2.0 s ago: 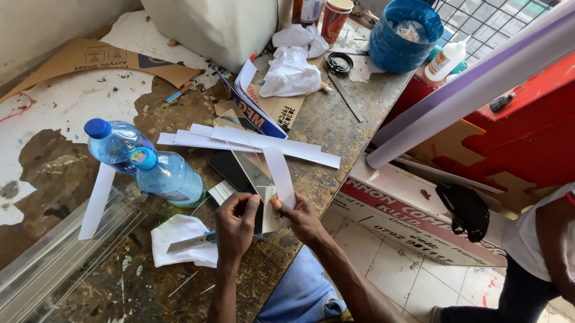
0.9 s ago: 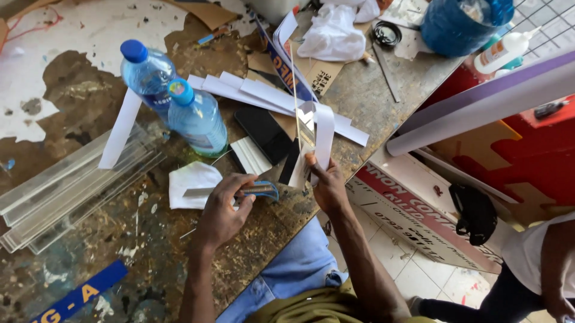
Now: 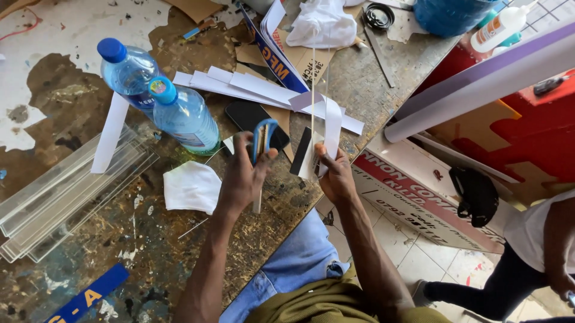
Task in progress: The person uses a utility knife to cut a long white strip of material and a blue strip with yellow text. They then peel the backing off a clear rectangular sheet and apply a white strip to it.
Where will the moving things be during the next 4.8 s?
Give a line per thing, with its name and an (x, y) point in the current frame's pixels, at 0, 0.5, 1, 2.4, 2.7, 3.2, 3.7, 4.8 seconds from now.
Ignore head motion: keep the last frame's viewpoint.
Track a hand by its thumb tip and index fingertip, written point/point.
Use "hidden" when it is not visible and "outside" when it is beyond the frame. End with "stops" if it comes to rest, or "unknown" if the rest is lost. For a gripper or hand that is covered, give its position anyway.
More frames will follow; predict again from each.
clear acrylic strip with white backing strip and squeegee: (319, 130) (320, 129) (317, 128) (316, 127) (314, 128) (311, 128) (311, 128) (305, 131)
blue utility knife: (261, 153) (266, 140) (258, 134) (268, 128) (268, 130) (263, 129) (279, 156) (269, 188)
small white cloth: (191, 188) (191, 188) (191, 188) (191, 188) (191, 188) (191, 188) (191, 188) (209, 194)
left hand: (276, 151)/(257, 139) (285, 161)/(246, 111) (275, 146)/(240, 113) (271, 141)/(274, 127) (270, 134)/(276, 139) (260, 130)/(277, 144) (275, 152)/(278, 171) (198, 187)/(179, 170)
right hand: (319, 147)/(320, 148) (323, 145)/(321, 145) (320, 144)/(319, 144) (318, 144)/(319, 143) (315, 144)/(314, 143) (313, 146)/(314, 144) (312, 147)/(313, 145) (308, 149)/(309, 148)

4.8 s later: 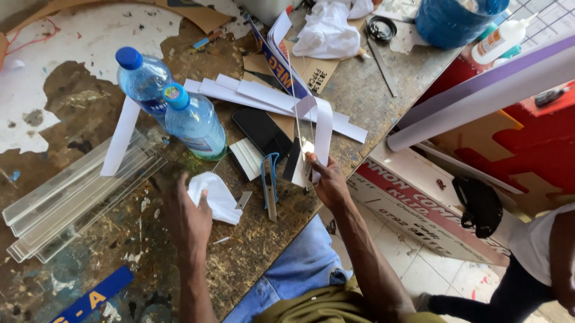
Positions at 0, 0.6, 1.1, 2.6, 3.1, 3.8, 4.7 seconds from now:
clear acrylic strip with white backing strip and squeegee: (308, 136) (315, 135) (331, 133) (327, 136) (331, 132) (321, 143) (326, 139)
small white cloth: (214, 196) (273, 154) (292, 129) (300, 140) (304, 144) (298, 165) (298, 157)
left hand: (203, 190)/(185, 173) (276, 159)/(253, 119) (285, 135)/(272, 102) (295, 139)/(295, 141) (301, 126)/(301, 128) (304, 142)/(308, 143) (276, 102)/(279, 96)
right hand: (311, 155)/(312, 153) (314, 150)/(314, 150) (329, 142)/(321, 142) (329, 145)/(320, 147) (331, 145)/(323, 148) (318, 155)/(312, 155) (328, 151)/(321, 153)

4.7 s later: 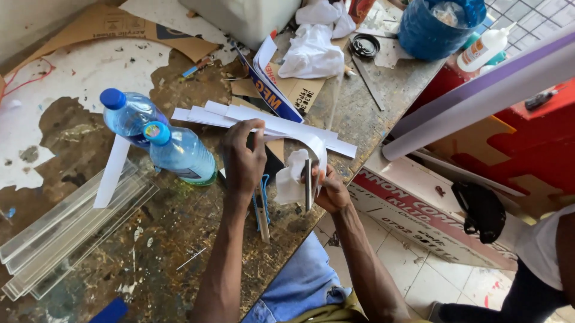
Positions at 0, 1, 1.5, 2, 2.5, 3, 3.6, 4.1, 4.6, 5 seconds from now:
clear acrylic strip with white backing strip and squeegee: (316, 160) (343, 163) (332, 166) (340, 162) (342, 164) (342, 156) (328, 150) (332, 148) (333, 139) (332, 136)
small white cloth: (291, 178) (309, 179) (302, 196) (309, 185) (310, 197) (307, 182) (303, 171) (302, 169) (304, 161) (293, 162)
left hand: (262, 129)/(265, 123) (296, 163)/(294, 164) (312, 172)/(314, 170) (308, 153)/(309, 155) (325, 167)/(330, 168) (310, 154)/(310, 157) (248, 92)/(263, 102) (247, 108)/(243, 121) (267, 144)/(277, 160) (271, 144)/(276, 147)
right hand: (320, 171)/(313, 172) (336, 177)/(333, 166) (328, 184)/(324, 182) (335, 184)/(329, 183) (335, 184)/(330, 182) (337, 169)/(329, 170) (329, 168)/(323, 163) (332, 159)/(324, 157) (336, 150)/(329, 149) (336, 148)/(329, 147)

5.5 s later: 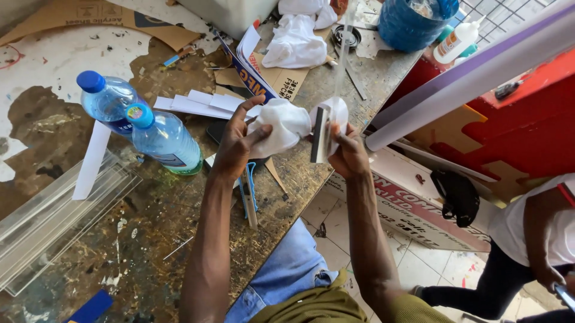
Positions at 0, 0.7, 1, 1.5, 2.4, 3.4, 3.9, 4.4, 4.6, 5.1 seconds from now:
clear acrylic strip with white backing strip and squeegee: (332, 117) (302, 130) (295, 126) (281, 139) (282, 143) (261, 151) (244, 161) (272, 150) (297, 139) (290, 130)
small white cloth: (281, 126) (269, 150) (265, 155) (271, 160) (254, 166) (102, 216) (111, 192) (217, 194) (247, 154) (255, 137)
left hand: (270, 126)/(262, 100) (264, 129)/(265, 99) (254, 143)/(256, 133) (235, 154)/(229, 156) (234, 179)/(239, 173) (34, 267)/(35, 239) (62, 241)/(57, 217) (183, 205)/(179, 189) (213, 160)/(207, 139) (250, 159)/(247, 147)
right hand: (331, 125)/(331, 122) (306, 140)/(296, 139) (302, 140)/(293, 138) (292, 146)/(283, 146) (288, 152)/(280, 150) (272, 165)/(264, 167) (256, 180)/(246, 178) (280, 162)/(271, 163) (302, 151)/(292, 152) (296, 144)/(290, 142)

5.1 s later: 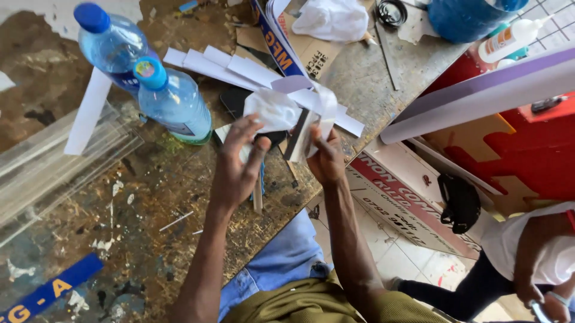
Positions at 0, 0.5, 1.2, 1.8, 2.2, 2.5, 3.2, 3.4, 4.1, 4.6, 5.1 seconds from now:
clear acrylic strip with white backing strip and squeegee: (316, 112) (301, 132) (297, 166) (248, 168) (255, 169) (250, 175) stops
long thin white offcut: (176, 221) (176, 221) (176, 221) (176, 221) (176, 221) (181, 228) (204, 227) (206, 226) (207, 227) stops
short thin white offcut: (199, 231) (199, 231) (199, 231) (199, 231) (199, 231) (199, 231) (206, 231) (206, 230) (208, 230) stops
left hand: (270, 140)/(266, 124) (301, 156)/(293, 126) (280, 193)/(271, 159) (169, 235)/(166, 227) (173, 241)/(164, 236) (190, 242)/(187, 236) (200, 240)/(197, 237) (197, 237)/(196, 233) (199, 237)/(200, 236) (201, 229)/(200, 229) (200, 231)/(199, 230)
right hand: (321, 129)/(313, 125) (295, 154)/(295, 150) (290, 173)/(296, 166) (250, 188)/(250, 183) (259, 188)/(258, 184) (255, 193)/(255, 189) stops

